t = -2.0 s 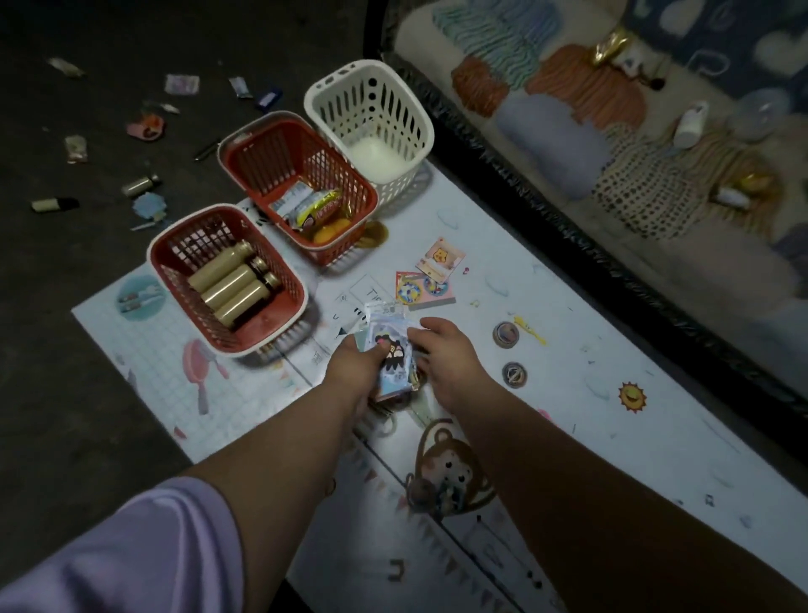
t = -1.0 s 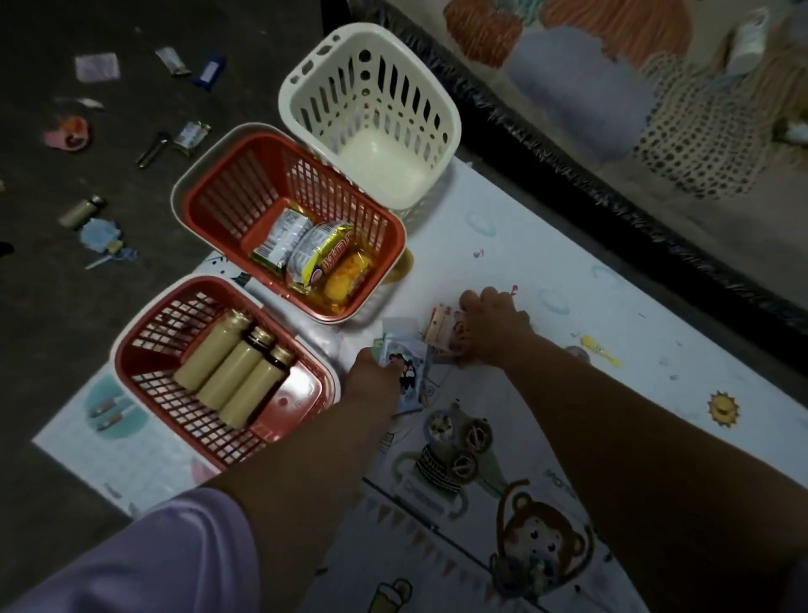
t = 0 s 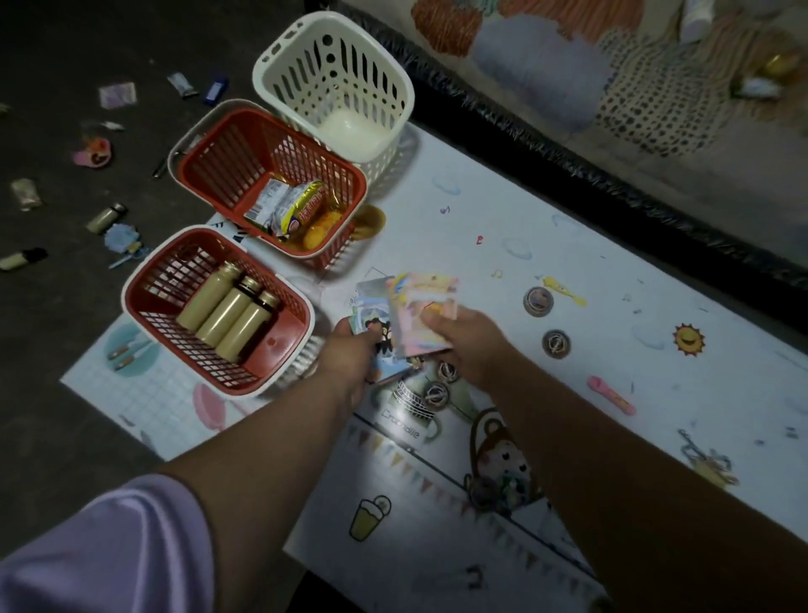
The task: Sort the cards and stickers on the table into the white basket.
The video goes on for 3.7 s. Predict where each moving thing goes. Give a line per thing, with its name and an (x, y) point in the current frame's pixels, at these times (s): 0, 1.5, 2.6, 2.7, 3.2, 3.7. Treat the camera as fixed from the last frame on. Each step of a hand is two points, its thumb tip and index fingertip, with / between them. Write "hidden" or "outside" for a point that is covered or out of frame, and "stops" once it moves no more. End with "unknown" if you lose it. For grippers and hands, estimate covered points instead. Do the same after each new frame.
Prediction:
stack of cartoon cards: (377, 326) (357, 372) (358, 324) (360, 325) (323, 231) (311, 223)
pink card with orange character: (424, 312) (364, 393) hidden hidden (321, 246) (309, 231)
left hand: (378, 327)/(380, 321) (330, 310)/(336, 311) (366, 316)/(365, 299) (365, 318)/(368, 313) (331, 240)/(326, 235) (304, 230)/(319, 218)
right hand: (421, 319)/(416, 314) (356, 406)/(361, 374) (359, 346)/(355, 325) (361, 346)/(356, 323) (329, 262)/(345, 234) (317, 238)/(334, 220)

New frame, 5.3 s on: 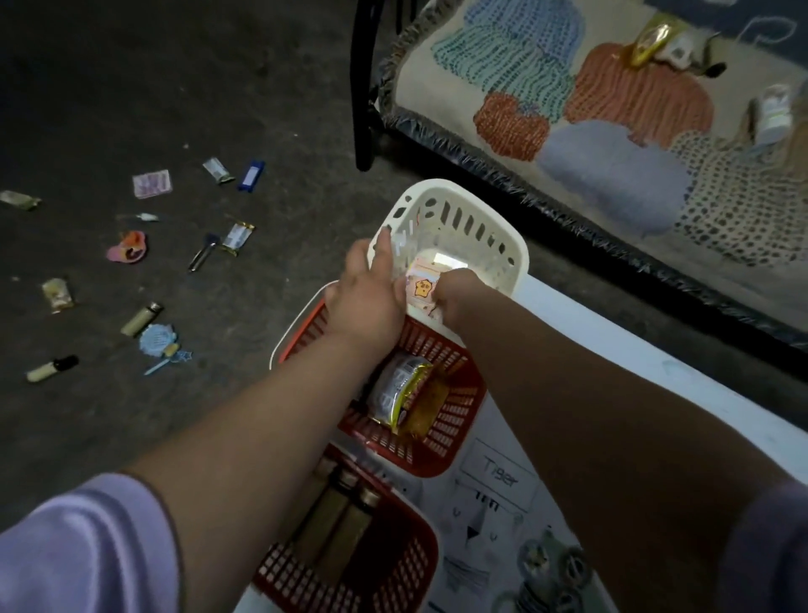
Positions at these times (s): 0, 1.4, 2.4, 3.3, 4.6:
stack of cartoon cards: (425, 283) (552, 374) hidden hidden hidden
pink card with orange character: (423, 288) (549, 376) hidden hidden hidden
left hand: (399, 270)/(379, 221) outside/(657, 561) outside outside outside
right hand: (439, 289)/(439, 283) outside outside outside outside

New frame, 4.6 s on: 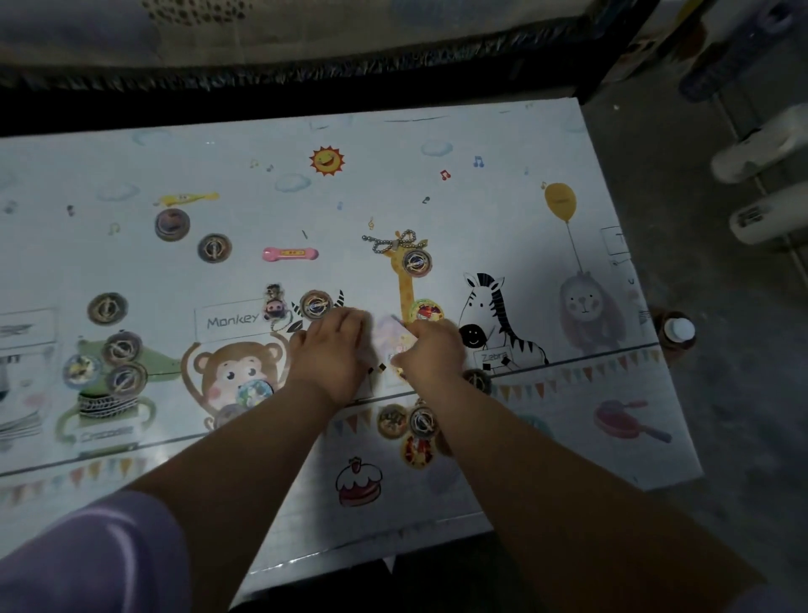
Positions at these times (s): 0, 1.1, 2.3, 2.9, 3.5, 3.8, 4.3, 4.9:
pastel lilac patterned card: (391, 337) (493, 319) (467, 389) (483, 410) (354, 354) (373, 344) (343, 332) (313, 293)
bunch of round cartoon tokens: (417, 430) (417, 430) (370, 427) (381, 395) (330, 350) (323, 357) (302, 331) (302, 349)
small purple bow: (451, 421) (451, 421) (378, 419) (418, 376) (428, 337) stops
left hand: (368, 356)/(363, 315) (324, 376)/(323, 325) (373, 440)/(381, 390) (409, 378)/(415, 366) (317, 381)/(324, 344) (341, 487)/(342, 423) (289, 424)/(311, 401) (268, 291)/(256, 279)
right hand: (393, 355)/(405, 336) (508, 329)/(503, 328) (460, 412)/(469, 402) (475, 430)/(478, 430) (364, 382)/(373, 340) (367, 366)/(367, 333) (345, 353)/(357, 353) (306, 308)/(327, 286)

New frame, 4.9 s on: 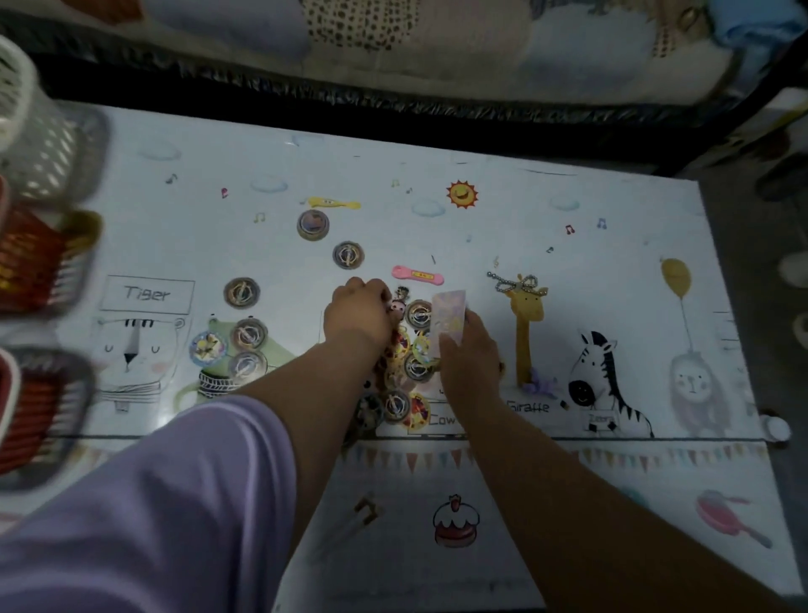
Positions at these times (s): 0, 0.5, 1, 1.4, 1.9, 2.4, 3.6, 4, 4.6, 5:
pastel lilac patterned card: (448, 320) (402, 329) (351, 248) (299, 238) (342, 327) (435, 369) (373, 341) (399, 337) (406, 295) (426, 322)
bunch of round cartoon tokens: (404, 369) (382, 389) (382, 389) (382, 389) (368, 393) (373, 373) (366, 343) (370, 335) (347, 360) (340, 342)
cartoon figure keychain: (398, 305) (423, 272) stops
pink oblong hair clip: (418, 276) (444, 263) stops
left hand: (395, 307)/(381, 293) (392, 269)/(403, 258) (318, 291)/(332, 277) (209, 289)/(202, 264) (298, 375)/(298, 334) (382, 467)/(368, 392) (361, 368)/(338, 334) (374, 355)/(358, 344) (349, 325)/(348, 317) (340, 334)/(342, 313)
right hand: (445, 334)/(456, 315) (407, 341)/(401, 332) (361, 259)/(363, 252) (326, 265)/(306, 228) (365, 337)/(348, 320) (443, 387)/(443, 359) (386, 367)/(386, 336) (390, 357)/(378, 350) (397, 311)/(393, 300) (430, 335)/(440, 329)

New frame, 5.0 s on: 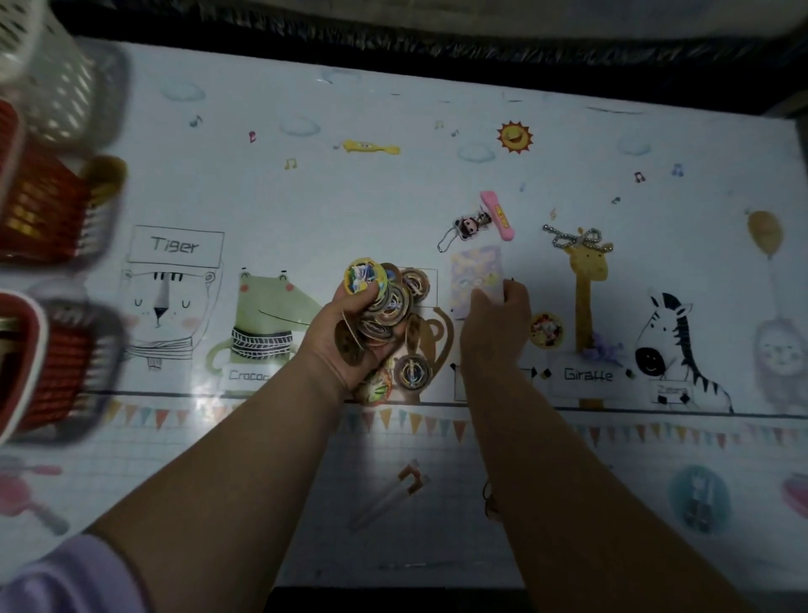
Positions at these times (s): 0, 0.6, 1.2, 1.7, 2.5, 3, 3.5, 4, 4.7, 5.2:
pastel lilac patterned card: (476, 278) (476, 286) (476, 286) (476, 286) (476, 286) (476, 286) (476, 286) (476, 286) (480, 279) (360, 233)
bunch of round cartoon tokens: (376, 303) (319, 310) (329, 347) (358, 338) (344, 341) (335, 356) (391, 357) (391, 345) (372, 328) (274, 280)
left hand: (383, 289)/(383, 267) (303, 270)/(328, 275) (305, 306)/(333, 313) (341, 304)/(340, 294) (348, 318)/(340, 295) (348, 332)/(338, 312) (393, 362)/(391, 351) (369, 286)/(405, 305) (393, 311)/(374, 288) (207, 229)/(241, 241)
right hand: (481, 293)/(491, 288) (343, 393)/(362, 323) (380, 348)/(390, 334) (380, 319)/(386, 305) (418, 328)/(406, 291) (412, 368)/(404, 339) (408, 373)/(406, 366) (411, 332)/(412, 325) (444, 307)/(506, 286) (336, 217)/(335, 211)

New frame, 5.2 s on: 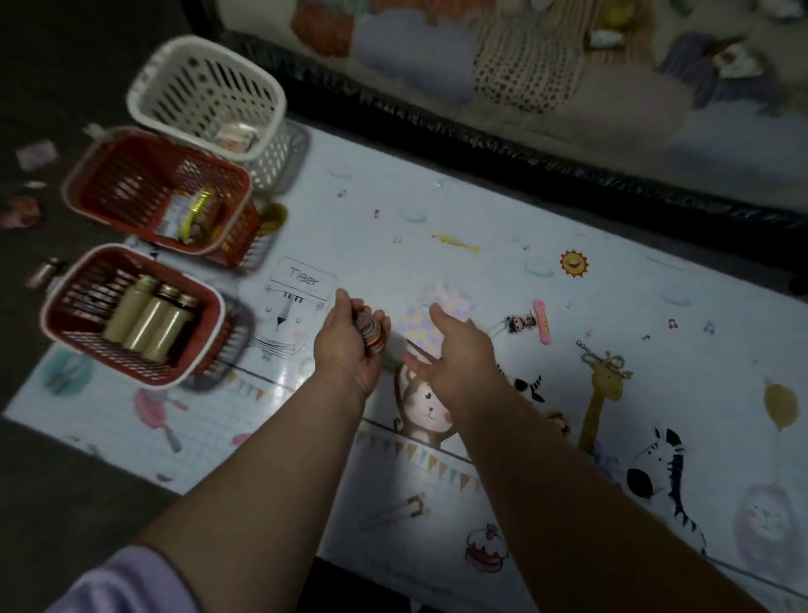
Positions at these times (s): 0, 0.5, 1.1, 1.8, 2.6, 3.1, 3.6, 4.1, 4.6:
pastel lilac patterned card: (437, 319) (330, 267) (255, 151) (236, 133) (231, 143) (231, 143) (231, 143) hidden hidden
bunch of round cartoon tokens: (370, 331) (294, 268) (265, 205) (241, 152) (248, 148) (248, 148) hidden hidden hidden
left hand: (344, 292)/(363, 307) (274, 241)/(298, 243) (175, 146)/(187, 136) (156, 141)/(173, 133) (156, 144)/(169, 141) (235, 171)/(250, 171) (410, 309)/(417, 310) (491, 386)/(488, 364) (533, 337)/(528, 298)
right hand: (426, 309)/(425, 302) (311, 260)/(310, 248) (227, 142)/(235, 130) (209, 114)/(233, 125) (232, 109)/(231, 104) (307, 168)/(298, 156) (466, 332)/(468, 322) (579, 416)/(580, 403) (607, 382)/(592, 357)

